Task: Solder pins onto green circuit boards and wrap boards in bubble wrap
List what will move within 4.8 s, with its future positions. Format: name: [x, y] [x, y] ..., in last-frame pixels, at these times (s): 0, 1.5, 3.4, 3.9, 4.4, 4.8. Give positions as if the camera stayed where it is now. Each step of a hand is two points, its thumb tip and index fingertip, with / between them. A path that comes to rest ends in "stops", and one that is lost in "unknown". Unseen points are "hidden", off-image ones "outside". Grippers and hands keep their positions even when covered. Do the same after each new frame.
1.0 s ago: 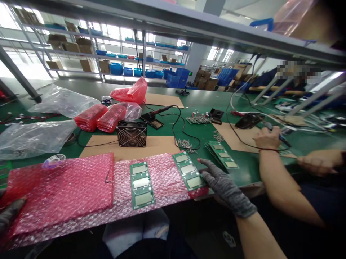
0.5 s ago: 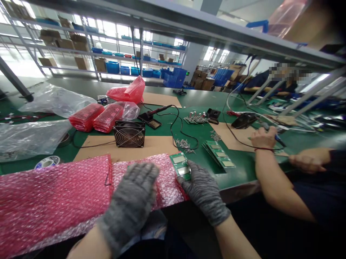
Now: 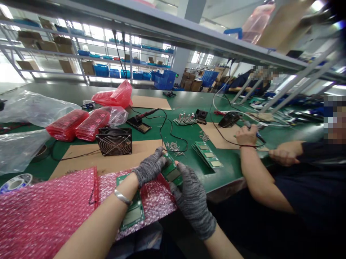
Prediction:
long pink bubble wrap sheet: [81, 209] [76, 217] [96, 205] [49, 234] [124, 188] [130, 193]
right hand: [173, 180]/[177, 162] [176, 172]/[178, 160] unknown

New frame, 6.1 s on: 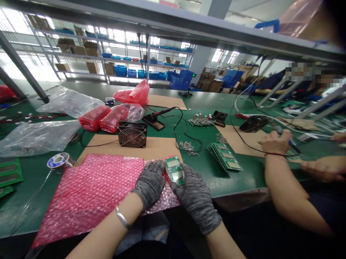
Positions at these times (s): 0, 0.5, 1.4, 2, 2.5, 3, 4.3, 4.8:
long pink bubble wrap sheet: [105, 191] [106, 189] [119, 186] [106, 192] [109, 190] [107, 192] [110, 192] [126, 182]
green circuit board panel: [175, 171] [174, 169] [229, 153] [229, 155] [229, 155] [229, 155] [229, 155] hidden
green circuit board panel: hidden hidden hidden [169, 173] [173, 179] [173, 179] [169, 171] [196, 164]
left hand: [163, 177]/[166, 164] [162, 163]/[162, 150] [161, 170]/[164, 158] [150, 169]/[154, 164] [151, 170]/[157, 164] [159, 184]/[162, 172] [155, 185]/[158, 172] [153, 184]/[156, 172]
right hand: [174, 178]/[181, 164] [176, 177]/[183, 162] [232, 144]/[239, 139] [181, 177]/[177, 170] [195, 178]/[195, 175] [194, 178]/[192, 173] [172, 183]/[173, 175] unknown

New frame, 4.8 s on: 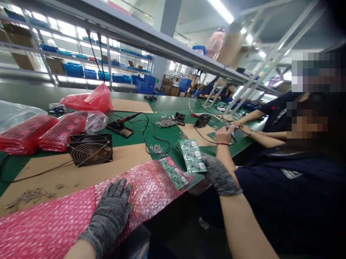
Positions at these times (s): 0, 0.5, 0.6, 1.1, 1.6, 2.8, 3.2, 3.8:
long pink bubble wrap sheet: [89, 212] [119, 193] [117, 194] [93, 210] [99, 207] [116, 196] [113, 196] [102, 201]
green circuit board panel: [166, 166] [187, 154] [193, 151] [193, 151] [193, 151] [193, 151] [193, 151] hidden
green circuit board panel: [173, 173] [173, 173] [173, 173] [169, 170] [169, 168] [197, 167] [214, 145] [191, 149]
left hand: [126, 202]/[129, 186] [136, 193]/[140, 180] [151, 191]/[154, 179] [155, 196]/[156, 183] stops

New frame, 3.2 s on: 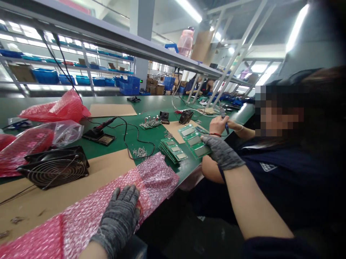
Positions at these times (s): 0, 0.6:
long pink bubble wrap sheet: [89, 216] [75, 226]
green circuit board panel: [195, 140] [174, 147]
right hand: [203, 119]/[205, 116] [180, 138]/[183, 133]

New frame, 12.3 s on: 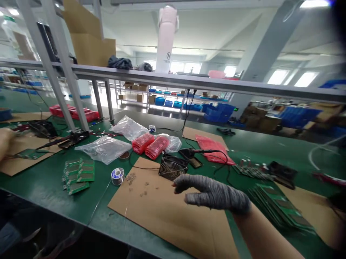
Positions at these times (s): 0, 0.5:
right hand: [185, 200]/[175, 186] [213, 201]/[199, 184]

